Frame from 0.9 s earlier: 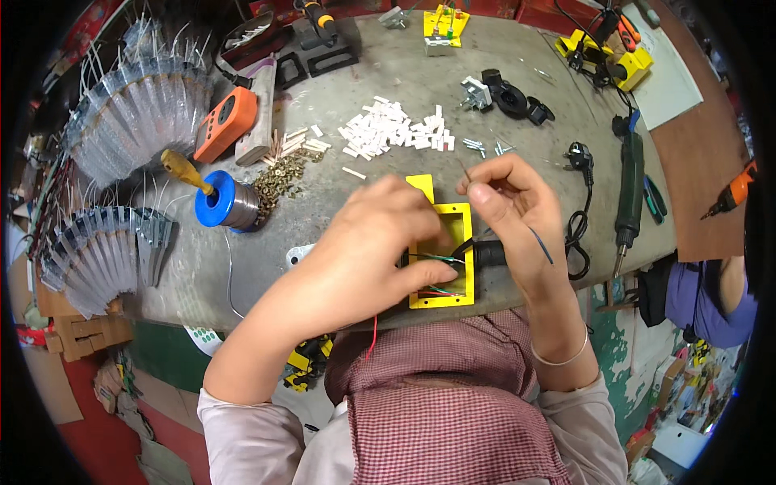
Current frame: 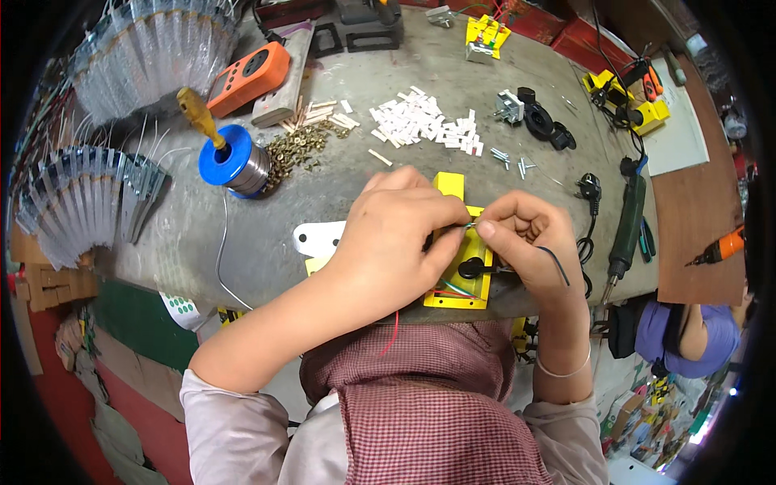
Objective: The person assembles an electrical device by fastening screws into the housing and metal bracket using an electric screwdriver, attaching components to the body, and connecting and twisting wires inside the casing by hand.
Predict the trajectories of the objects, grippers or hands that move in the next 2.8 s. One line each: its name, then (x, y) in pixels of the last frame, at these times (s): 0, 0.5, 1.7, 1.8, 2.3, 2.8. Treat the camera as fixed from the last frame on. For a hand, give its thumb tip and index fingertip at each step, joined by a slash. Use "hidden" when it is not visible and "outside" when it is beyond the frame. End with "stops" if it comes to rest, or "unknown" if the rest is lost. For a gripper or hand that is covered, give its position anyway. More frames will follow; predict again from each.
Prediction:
short dark blue wire: (546, 251) (550, 240) (532, 260) (535, 236) (529, 254) (512, 244)
thin green wire: (464, 227) (469, 225) (443, 215) (468, 228) (453, 219) (444, 216)
left hand: (447, 235)/(453, 220) (455, 237)/(460, 219) (458, 227)/(456, 217) stops
right hand: (480, 229)/(481, 230) (483, 223)/(486, 222) (486, 223)/(485, 212) (482, 227)/(484, 219) (481, 230)/(490, 219) (479, 229)/(484, 213)

